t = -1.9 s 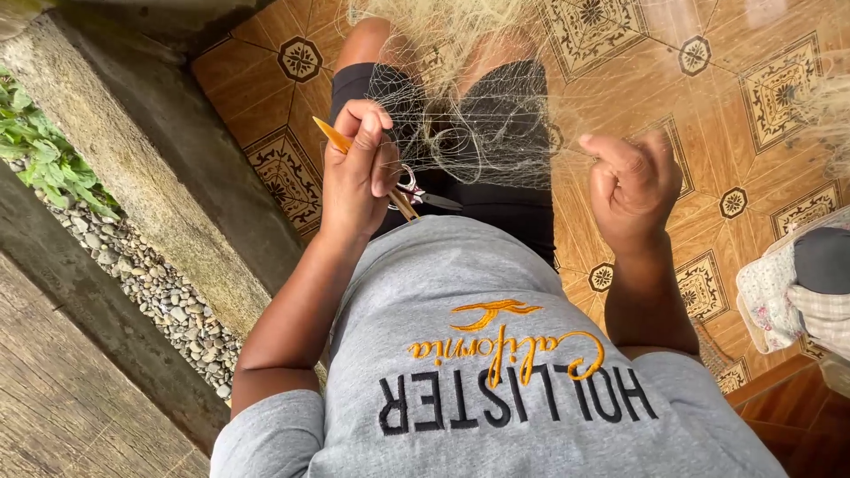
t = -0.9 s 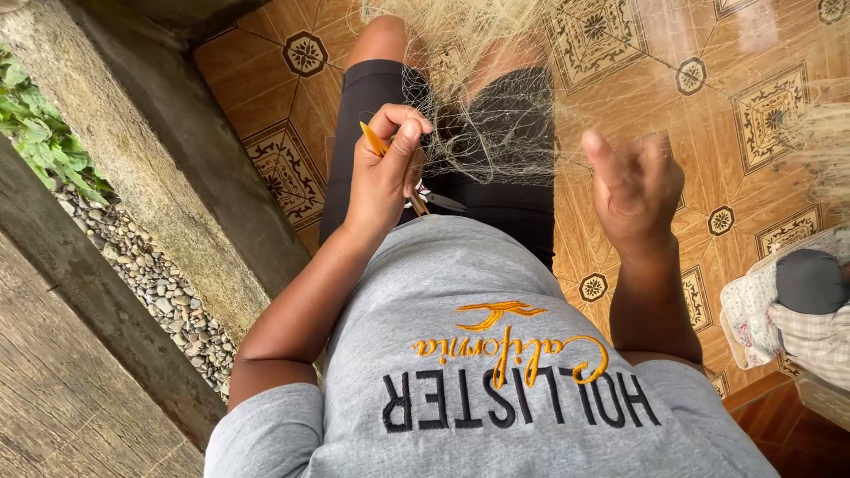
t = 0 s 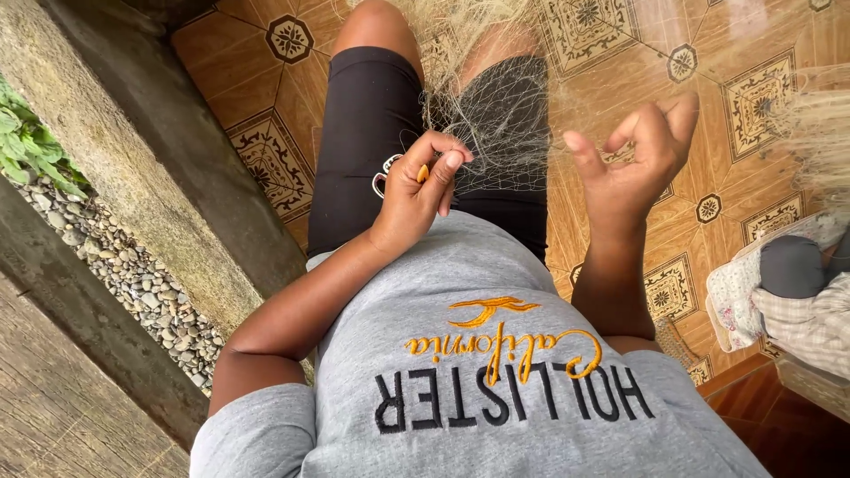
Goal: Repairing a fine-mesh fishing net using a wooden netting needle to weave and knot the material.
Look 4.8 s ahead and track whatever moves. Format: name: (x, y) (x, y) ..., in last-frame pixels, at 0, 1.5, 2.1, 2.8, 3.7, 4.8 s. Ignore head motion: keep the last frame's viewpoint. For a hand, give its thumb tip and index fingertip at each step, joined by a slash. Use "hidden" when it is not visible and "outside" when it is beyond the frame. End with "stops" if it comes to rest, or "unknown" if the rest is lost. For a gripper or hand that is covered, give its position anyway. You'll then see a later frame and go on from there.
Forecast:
wooden netting needle: (422, 178) (404, 170) (408, 173) (410, 169) (420, 173) (421, 171)
left hand: (456, 155)/(464, 162) (422, 126)/(434, 133) (430, 128)/(442, 134) (433, 125)/(445, 132) (445, 134)/(457, 142) (446, 133)/(458, 141)
right hand: (569, 143)/(618, 152) (564, 133)/(593, 162) (577, 119)/(594, 140) (582, 133)/(543, 117) (571, 154)/(554, 136) (568, 160)/(564, 154)

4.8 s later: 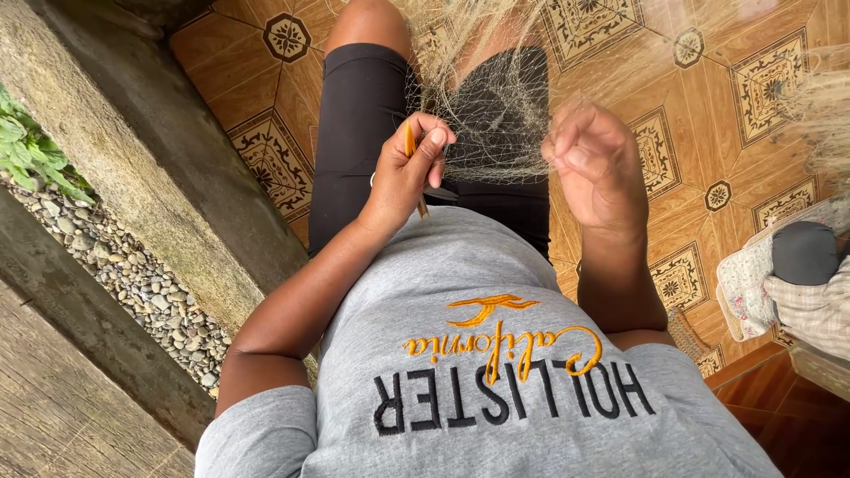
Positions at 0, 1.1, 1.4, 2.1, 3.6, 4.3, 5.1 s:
wooden netting needle: (416, 170) (376, 154) (395, 190) (381, 197) (476, 152) (505, 147) (571, 175)
fine-mesh fishing net: (483, 88) (483, 93) (484, 91) (488, 75) (497, 63) (502, 54) (495, 70)
left hand: (440, 131)/(453, 138) (399, 119)/(389, 93) (435, 190)/(433, 178) (400, 192)/(400, 203) (514, 153)/(536, 131) (552, 173)/(544, 169) (598, 245)/(597, 238)
right hand: (565, 156)/(560, 150) (595, 107)/(600, 108) (584, 108)/(586, 106) (560, 129)/(560, 129) (559, 139)/(564, 147) (551, 158)/(553, 148) (577, 152)/(557, 140)

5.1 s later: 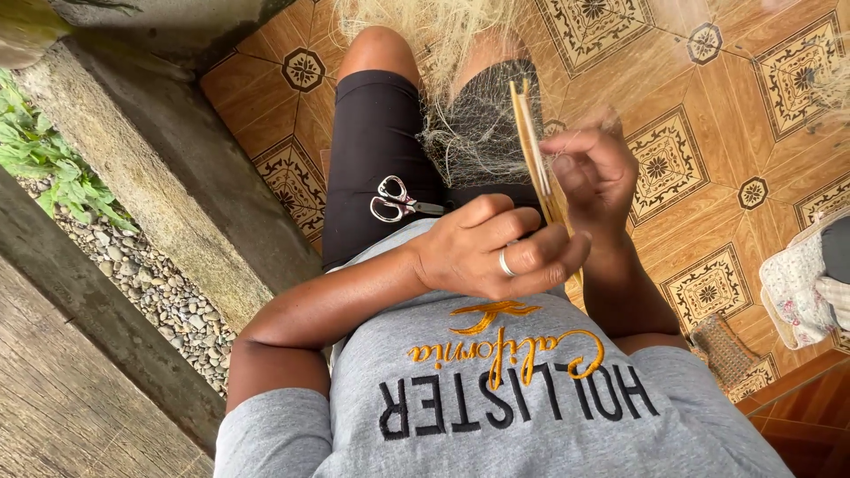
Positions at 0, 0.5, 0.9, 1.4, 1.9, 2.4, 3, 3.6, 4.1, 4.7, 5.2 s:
wooden netting needle: (547, 183) (562, 224) (574, 252) (571, 261) (486, 207) (470, 206) (498, 62) (424, 118) (414, 163) (424, 150) (441, 139)
fine-mesh fishing net: (475, 88) (473, 88) (465, 88) (465, 88) (473, 88) (483, 90) (511, 115) (487, 99) (472, 99) (469, 97) (475, 93)
left hand: (576, 250)/(578, 243) (587, 285)/(596, 288) (589, 327)/(609, 318) (591, 333)/(608, 320) (506, 207)/(516, 203) (504, 207)/(483, 212) (543, 62)/(525, 77) (451, 112)/(451, 121) (466, 162)/(464, 165) (462, 134)/(468, 156) (479, 129)/(480, 152)
right hand: (560, 160)/(544, 150) (567, 146)/(566, 137) (591, 137)/(637, 120) (612, 138)/(612, 131) (646, 107)/(649, 88) (659, 90)/(661, 64) (641, 113)/(645, 102) (607, 128)/(613, 127) (562, 162)/(546, 167) (553, 156)/(527, 125) (568, 152)/(559, 79)

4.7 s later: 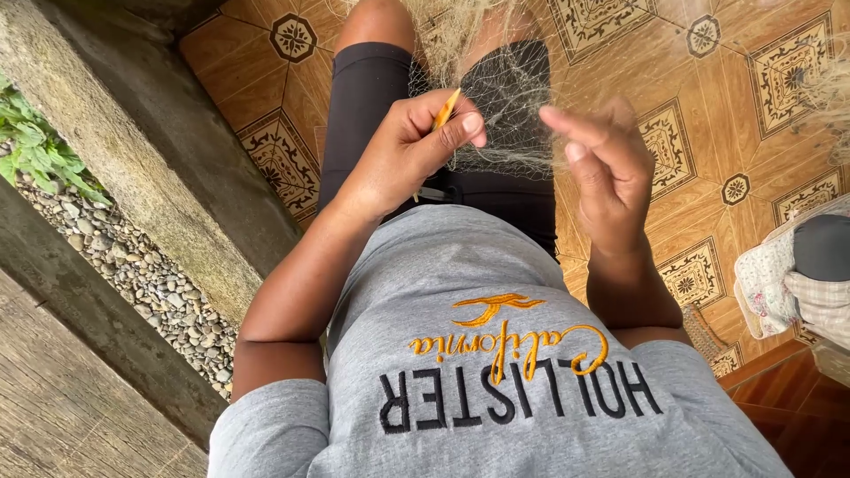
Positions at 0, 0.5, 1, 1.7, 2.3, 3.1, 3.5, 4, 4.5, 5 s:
wooden netting needle: (437, 133) (456, 121) (459, 122) (455, 143) (486, 159) (477, 133) (414, 150) (460, 188) (497, 155) (520, 153)
fine-mesh fishing net: (489, 77) (495, 73) (493, 66) (496, 69) (490, 71) (492, 68) (503, 70) (504, 65) (505, 65) (503, 57)
left hand: (481, 117)/(483, 141) (499, 112)/(496, 137) (500, 118)/(516, 115) (502, 127)/(511, 128) (531, 161)/(540, 159) (519, 135)/(526, 136) (416, 96)/(440, 78) (462, 198)/(485, 164) (471, 168)/(496, 149) (496, 151)/(520, 140)
right hand: (573, 145)/(547, 111) (589, 142)/(584, 62) (592, 125)/(585, 58) (566, 140)/(571, 140) (549, 168)/(547, 137) (546, 158)/(546, 151) (562, 154)/(561, 148) (556, 153)/(559, 140) (551, 151)/(554, 141) (544, 169)/(547, 157)

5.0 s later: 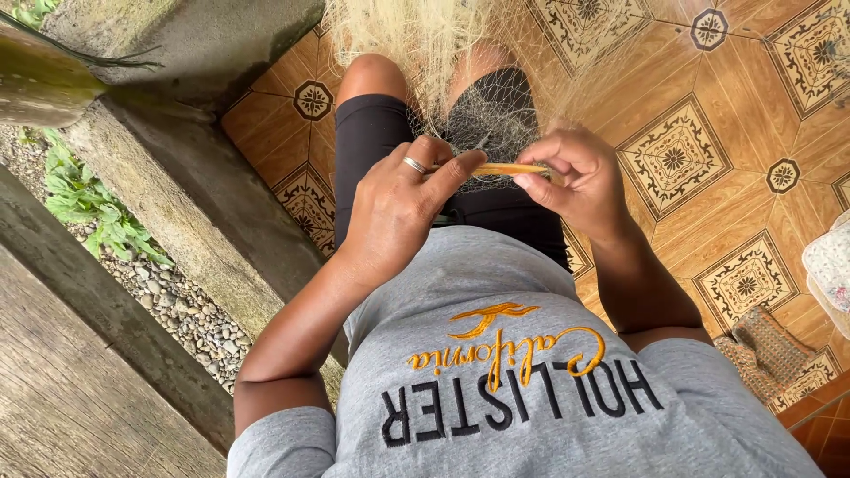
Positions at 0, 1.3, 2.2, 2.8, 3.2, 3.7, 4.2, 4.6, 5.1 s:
wooden netting needle: (481, 169) (560, 271) (543, 235) (503, 214) (505, 214) (426, 149) (470, 158) (477, 157) (494, 165)
fine-mesh fishing net: (465, 90) (445, 101) (454, 101) (459, 101) (460, 100) (469, 94) (460, 91) stops
left hand: (459, 170)/(479, 158) (580, 286)/(579, 282) (537, 235)/(554, 230) (510, 218)/(519, 204) (515, 221)/(518, 207) (424, 145)/(445, 120) (478, 154)/(486, 146) (488, 159)/(484, 150) (512, 165)/(537, 157)
right hand: (520, 181)/(522, 169) (549, 140)/(518, 143) (549, 131)/(549, 127) (562, 115)/(564, 120) (553, 115)/(556, 117) (544, 133)/(542, 135) (532, 145)/(529, 142) (531, 151)/(531, 149) (523, 164)/(527, 168)

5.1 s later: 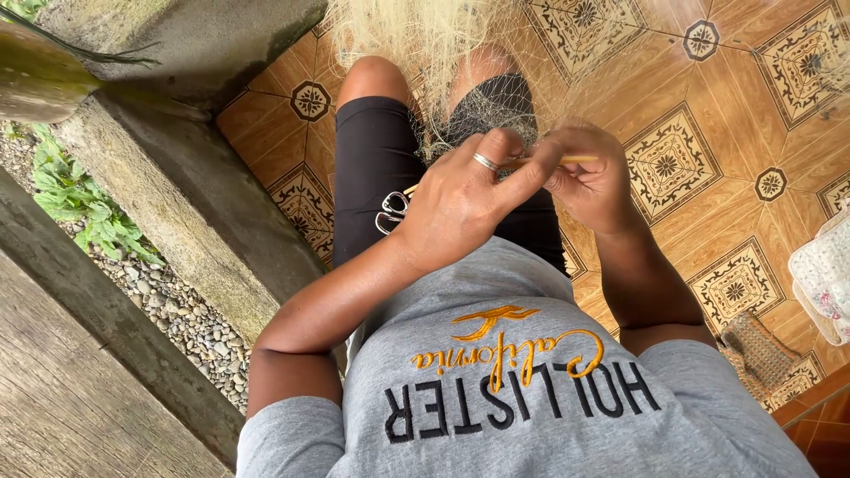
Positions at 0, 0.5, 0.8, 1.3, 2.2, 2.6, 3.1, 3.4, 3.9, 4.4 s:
wooden netting needle: (502, 166) (598, 238) (592, 278) (446, 147) (438, 150) (452, 170) (556, 260) (529, 320) (444, 188) (455, 197)
fine-mesh fishing net: (467, 88) (458, 100) (455, 103) (460, 97) (466, 93) (462, 92) (451, 75) (449, 73) (449, 75) (448, 83)
left hand: (520, 166)/(545, 158) (645, 309)/(641, 312) (619, 346)/(621, 350) (540, 209)/(542, 215) (495, 164)/(504, 162) (508, 191)/(516, 187) (582, 347)/(585, 347) (536, 366)/(571, 370) (492, 197)/(485, 162) (505, 206)/(497, 167)
right hand: (527, 166)/(531, 170) (538, 140)/(531, 133) (551, 141)/(550, 146) (550, 144)/(554, 145) (529, 140)/(531, 144) (519, 142)/(521, 144) (530, 135)/(526, 139) (536, 135)/(538, 135) (539, 160)/(542, 156) (539, 171)/(539, 169)

